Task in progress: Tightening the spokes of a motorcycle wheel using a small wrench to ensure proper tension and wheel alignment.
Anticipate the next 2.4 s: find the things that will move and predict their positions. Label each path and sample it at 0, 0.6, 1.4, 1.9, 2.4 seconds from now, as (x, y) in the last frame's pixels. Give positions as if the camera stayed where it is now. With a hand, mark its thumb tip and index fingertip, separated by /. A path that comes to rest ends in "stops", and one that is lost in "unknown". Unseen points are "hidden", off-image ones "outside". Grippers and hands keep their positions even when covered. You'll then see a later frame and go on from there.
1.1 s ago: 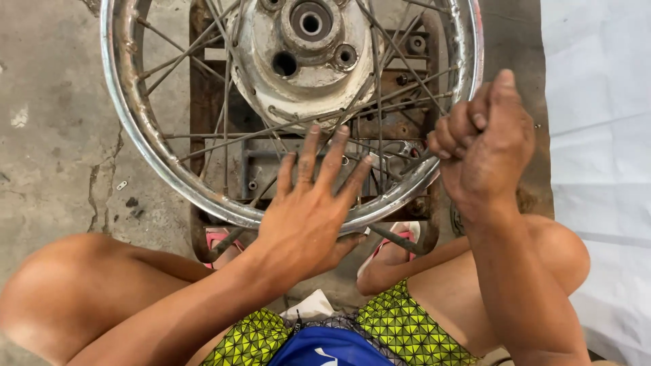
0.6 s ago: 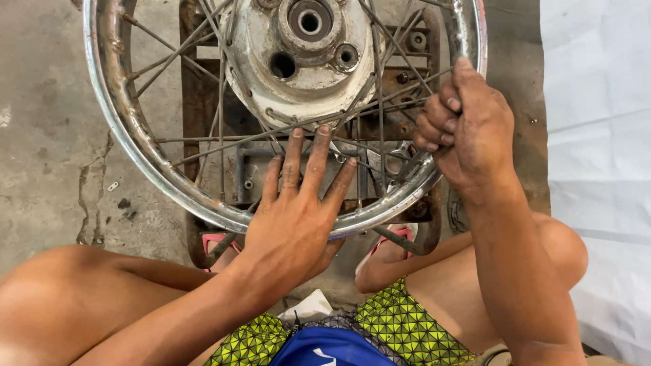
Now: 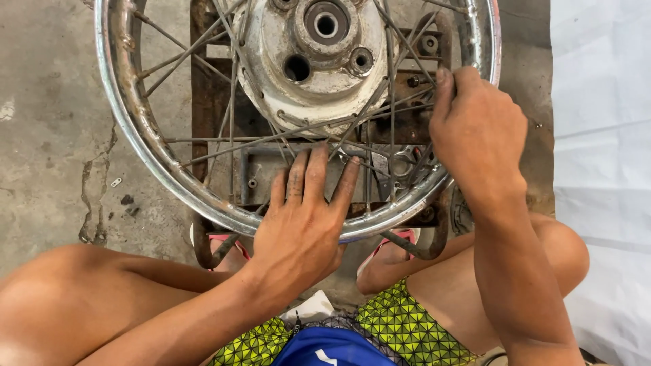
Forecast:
left hand: (330, 223)/(347, 157) (334, 234)/(340, 165) (334, 225)/(337, 168) (338, 234)/(333, 175) (332, 225)/(314, 202)
right hand: (444, 75)/(459, 97) (447, 88)/(470, 105) (467, 102)/(468, 121) (459, 85)/(463, 115) (461, 145)/(446, 155)

